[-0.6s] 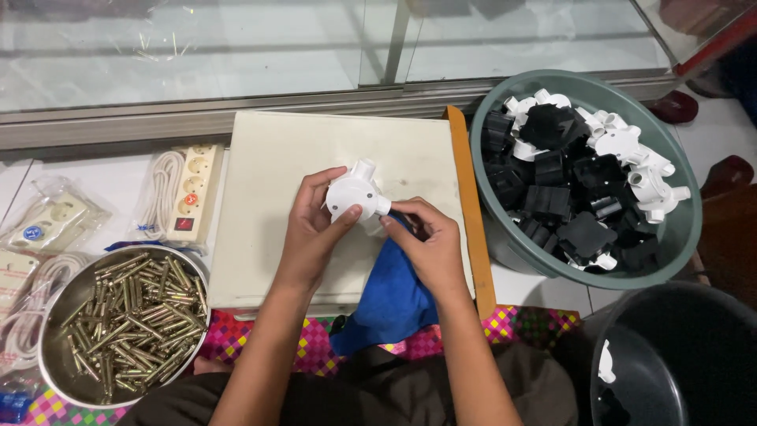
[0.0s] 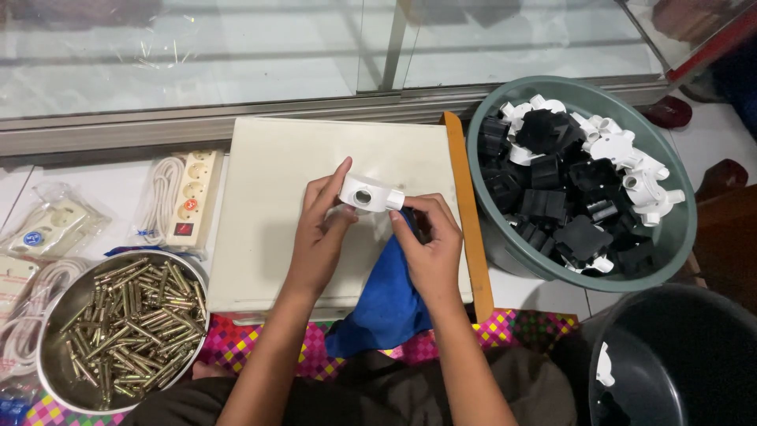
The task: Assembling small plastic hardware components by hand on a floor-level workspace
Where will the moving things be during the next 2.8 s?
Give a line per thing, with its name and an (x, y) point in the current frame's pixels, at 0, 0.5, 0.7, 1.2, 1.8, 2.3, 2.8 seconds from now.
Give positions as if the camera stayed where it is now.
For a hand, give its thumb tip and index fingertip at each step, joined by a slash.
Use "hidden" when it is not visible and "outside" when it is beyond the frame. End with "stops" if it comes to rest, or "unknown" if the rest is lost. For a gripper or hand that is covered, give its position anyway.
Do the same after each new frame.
left hand: (353, 207)/(345, 163) (349, 197)/(346, 174) (355, 208)/(338, 168) (366, 211)/(353, 171) (352, 209)/(349, 177) (338, 196)/(338, 185) (382, 222)/(376, 200)

